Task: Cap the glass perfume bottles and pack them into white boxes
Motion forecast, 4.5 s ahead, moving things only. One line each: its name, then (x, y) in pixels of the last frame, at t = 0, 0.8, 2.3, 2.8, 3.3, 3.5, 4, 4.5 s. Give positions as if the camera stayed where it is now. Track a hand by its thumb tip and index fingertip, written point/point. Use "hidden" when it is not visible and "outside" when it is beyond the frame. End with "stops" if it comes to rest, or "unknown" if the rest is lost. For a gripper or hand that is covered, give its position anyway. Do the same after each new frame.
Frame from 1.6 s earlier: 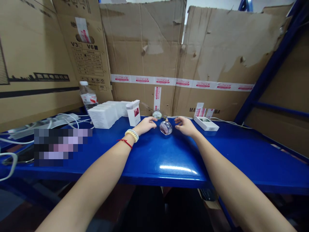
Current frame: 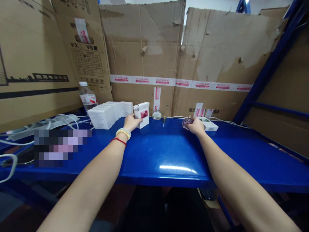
round purple glass perfume bottle: (187, 123) (190, 123) (190, 123) (190, 123) (190, 123) (187, 124) (175, 127) (162, 131)
white perfume box with pink picture: (142, 115) (162, 121) (166, 123) (165, 122) (161, 120) (144, 115) (140, 116) (140, 116)
left hand: (142, 120)/(139, 117) (155, 123)/(157, 116) (162, 122)/(161, 111) (161, 122)/(162, 115) (159, 122)/(151, 105) (144, 116)/(134, 103) (142, 110)/(131, 96) (162, 132)/(162, 120)
right hand: (186, 126)/(188, 120) (169, 119)/(165, 117) (168, 125)/(170, 115) (168, 125)/(170, 110) (170, 124)/(174, 113) (187, 116)/(193, 109) (175, 128)/(176, 123) (170, 122)/(168, 118)

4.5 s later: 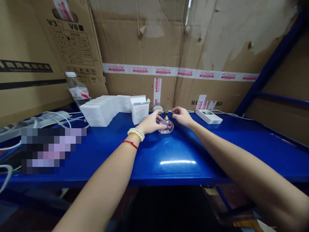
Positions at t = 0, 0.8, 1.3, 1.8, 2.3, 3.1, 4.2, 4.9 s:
round purple glass perfume bottle: (166, 126) (160, 125) (163, 124) (163, 123) (163, 123) (163, 123) (172, 127) (175, 128)
small gold spray nozzle: (171, 116) (176, 122) (178, 128) (178, 128) (179, 128) (178, 128) (172, 117) (175, 119)
left hand: (166, 128)/(165, 115) (161, 126)/(161, 119) (162, 124)/(161, 116) (162, 124)/(162, 116) (162, 124)/(162, 116) (162, 124)/(163, 116) (172, 135)/(172, 118) (174, 131)/(174, 119)
right hand: (172, 116)/(171, 112) (177, 124)/(174, 120) (187, 118)/(186, 115) (185, 123)/(177, 122) (180, 128)/(179, 129) (179, 130)/(174, 126) (174, 117)/(173, 114) (175, 119)/(174, 116)

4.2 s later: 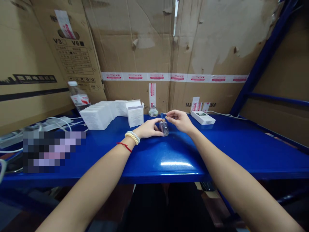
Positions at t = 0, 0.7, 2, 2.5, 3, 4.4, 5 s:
gold perfume cap: hidden hidden hidden hidden hidden (179, 125) (173, 112)
left hand: (164, 135)/(165, 120) (166, 131)/(167, 121) (167, 132)/(168, 123) (166, 129)/(165, 121) (169, 130)/(164, 127) (164, 131)/(160, 127) (166, 133)/(163, 131)
right hand: (165, 119)/(166, 116) (166, 120)/(166, 118) (167, 121)/(165, 121) (169, 120)/(165, 120) (166, 118)/(165, 119) (179, 124)/(180, 119) (173, 116)/(173, 108)

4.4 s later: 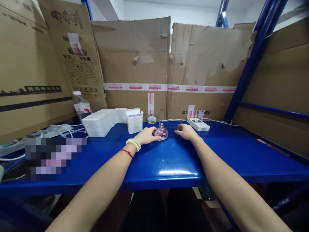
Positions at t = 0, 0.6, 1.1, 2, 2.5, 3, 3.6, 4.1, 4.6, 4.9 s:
round purple glass perfume bottle: (161, 133) (165, 135) (163, 135) (177, 129) (177, 128) (177, 129) (176, 129) (176, 129) (175, 130) (174, 131)
white perfume box with pink picture: (135, 121) (135, 121) (135, 121) (154, 125) (157, 127) (158, 128) (157, 123) (157, 123) (152, 124) (151, 124)
gold perfume cap: (177, 131) (170, 119) (165, 127) (179, 121) hidden hidden (179, 120) (180, 122) (178, 123) (177, 123)
left hand: (163, 138)/(158, 134) (164, 139)/(161, 138) (163, 140)/(158, 135) (149, 129)/(150, 124) (148, 128)/(153, 124) (150, 130)/(154, 125) (153, 131)/(153, 124) (153, 130)/(152, 122) (153, 126)/(147, 113) (151, 125)/(145, 111)
right hand: (177, 131)/(177, 126) (170, 123)/(170, 116) (165, 136)/(162, 124) (176, 126)/(180, 116) (169, 126)/(173, 128) (169, 128)/(173, 131) (179, 122)/(182, 112) (173, 125)/(180, 119) (171, 129)/(174, 125) (175, 128)/(173, 126)

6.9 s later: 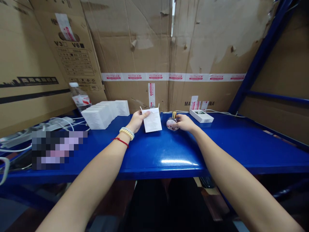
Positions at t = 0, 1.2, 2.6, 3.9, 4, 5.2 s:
round purple glass perfume bottle: (172, 124) (167, 120) (166, 120) (167, 116) (167, 116) (164, 118)
white perfume box with pink picture: (152, 120) (157, 133) (158, 131) (167, 127) (167, 127) (164, 129)
gold perfume cap: (174, 115) (174, 112) (171, 111) (172, 104) (172, 104) (168, 109)
left hand: (151, 111)/(150, 111) (165, 123)/(164, 126) (165, 120)/(163, 123) (168, 118)/(162, 112) (168, 118)/(162, 112) (165, 119)/(162, 114)
right hand: (171, 126)/(172, 121) (167, 120)/(171, 111) (168, 113)/(167, 108) (169, 111)/(171, 98) (169, 112)/(171, 98) (167, 116)/(166, 104)

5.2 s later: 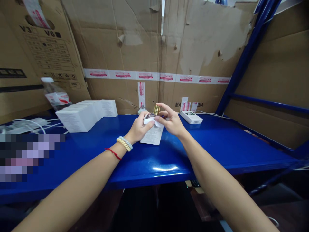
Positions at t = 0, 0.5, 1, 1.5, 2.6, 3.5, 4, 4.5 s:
gold perfume cap: (156, 110) (152, 114) (151, 115) (149, 120) (150, 122) hidden hidden hidden
left hand: (154, 121)/(151, 116) (150, 130)/(150, 125) (151, 131)/(152, 126) (151, 131)/(150, 128) (148, 136)/(152, 125) (144, 113)/(147, 105) (149, 124)/(153, 117) (140, 118)/(148, 115)
right hand: (155, 118)/(155, 105) (152, 122)/(149, 109) (154, 118)/(149, 110) (149, 125)/(145, 120) (162, 123)/(159, 121) (157, 121)/(157, 108) (155, 122)/(153, 114) (156, 124)/(152, 120)

